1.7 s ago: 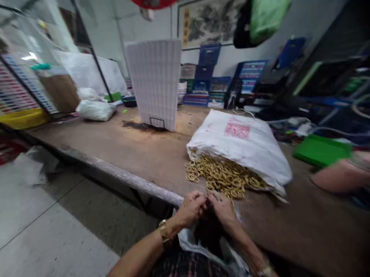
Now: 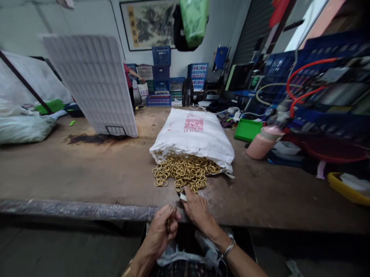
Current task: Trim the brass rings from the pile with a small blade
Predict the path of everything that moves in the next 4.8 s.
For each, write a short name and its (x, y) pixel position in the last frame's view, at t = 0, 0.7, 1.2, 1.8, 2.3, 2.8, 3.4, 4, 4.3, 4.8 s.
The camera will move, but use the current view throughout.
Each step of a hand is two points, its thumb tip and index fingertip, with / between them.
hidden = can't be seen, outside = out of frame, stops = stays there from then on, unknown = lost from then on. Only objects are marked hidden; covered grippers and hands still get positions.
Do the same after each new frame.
small blade with white handle: (183, 197) (186, 198) (186, 197) (185, 196) (190, 202) (182, 208) (177, 190) (175, 190) (176, 194) (181, 192)
handful of brass rings: (170, 222) (172, 210) hidden hidden (179, 206) (176, 211) (168, 223) (163, 218) (162, 216) (169, 201)
left hand: (173, 205)/(176, 214) (175, 199)/(176, 206) unknown

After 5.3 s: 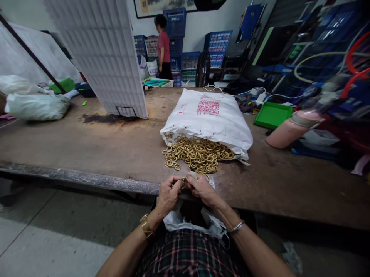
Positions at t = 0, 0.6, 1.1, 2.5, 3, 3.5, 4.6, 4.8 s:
handful of brass rings: (183, 182) (185, 181) (183, 181) (181, 185) (174, 189) (180, 186) (176, 196) (175, 195)
left hand: (183, 180)/(184, 184) (185, 177)/(185, 180) (186, 179)/(187, 181) (184, 180)/(182, 185) (176, 176)/(178, 182) (180, 181)/(179, 185) (182, 187)/(183, 188) (180, 185)/(182, 186)
right hand: (185, 176)/(189, 183) (187, 174)/(189, 181) (186, 174)/(189, 180) (192, 183)/(188, 179) (180, 178)/(180, 186) (184, 179)/(185, 183) (184, 179)/(184, 184) (185, 182)/(184, 187)

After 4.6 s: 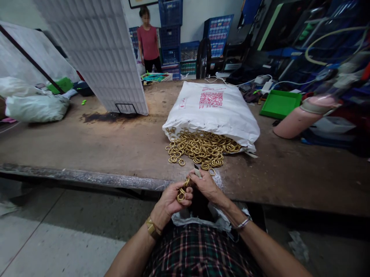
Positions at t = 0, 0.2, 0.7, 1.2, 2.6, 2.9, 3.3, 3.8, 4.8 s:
small blade with white handle: (197, 171) (196, 177) (192, 185) (214, 171) (199, 177) (199, 176) (200, 178) (192, 182) (181, 162)
handful of brass rings: (182, 192) (181, 191) (182, 195) (188, 211) hidden hidden hidden hidden hidden
brass ring: (212, 172) (212, 172) (212, 172) hidden (191, 183) (191, 182) (191, 182) (188, 182) hidden
left hand: (188, 183)/(188, 184) (186, 181)/(188, 182) (187, 184)/(187, 187) (191, 203)/(192, 204) (191, 183)/(194, 187) (192, 180)/(192, 187) (188, 180)/(188, 186) (187, 180)/(188, 186) (174, 180)/(176, 179)
right hand: (189, 174)/(189, 180) (191, 178)/(190, 182) (198, 184)/(192, 183) (212, 172)/(215, 169) (192, 177)/(196, 187) (191, 177)/(195, 186) (195, 177)/(194, 184) (195, 186)/(190, 187) (186, 165)/(183, 162)

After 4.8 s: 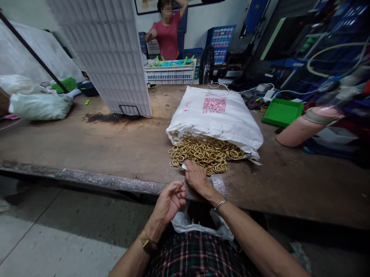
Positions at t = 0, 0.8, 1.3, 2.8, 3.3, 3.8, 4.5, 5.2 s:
small blade with white handle: (184, 166) (197, 184) (196, 178) (189, 181) (168, 159) (170, 157) (200, 159) (207, 158)
brass ring: hidden (187, 183) (188, 184) (186, 189) (168, 194) (169, 196) (171, 196) (174, 191)
left hand: (178, 185)/(180, 184) (188, 185)/(189, 188) (188, 184)/(189, 192) (187, 188)/(186, 196) (170, 178)/(172, 183) (172, 179)/(177, 185) (174, 179)/(176, 179) (177, 179)/(178, 185)
right hand: (189, 170)/(186, 166) (188, 183)/(193, 193) (189, 181)/(191, 190) (193, 186)/(189, 183) (173, 161)/(169, 154) (172, 157)/(171, 155) (203, 162)/(196, 150) (205, 160)/(205, 150)

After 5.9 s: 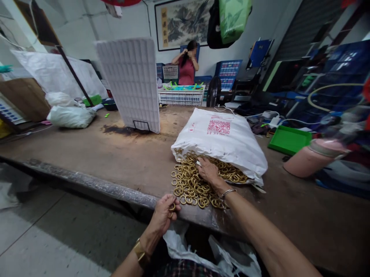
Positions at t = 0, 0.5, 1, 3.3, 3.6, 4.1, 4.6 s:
small blade with white handle: (198, 163) (201, 168) (241, 212) (218, 195) (216, 198) (208, 206) (210, 206)
left hand: (176, 196)/(176, 200) (177, 196)/(176, 199) (181, 198)/(176, 202) (208, 197)/(207, 202) (207, 197)/(206, 205) (205, 198)/(203, 206) (207, 204)/(205, 213)
right hand: (197, 164)/(197, 159) (200, 170)/(197, 164) (235, 208)/(230, 203) (208, 192)/(209, 200) (207, 195)/(208, 201) (210, 209)/(204, 208) (214, 211)/(207, 206)

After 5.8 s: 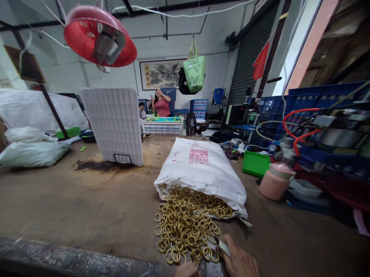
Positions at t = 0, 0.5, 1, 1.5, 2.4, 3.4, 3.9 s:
small blade with white handle: (223, 247) (216, 252) (208, 258) (206, 260) (199, 272) (214, 225) hidden

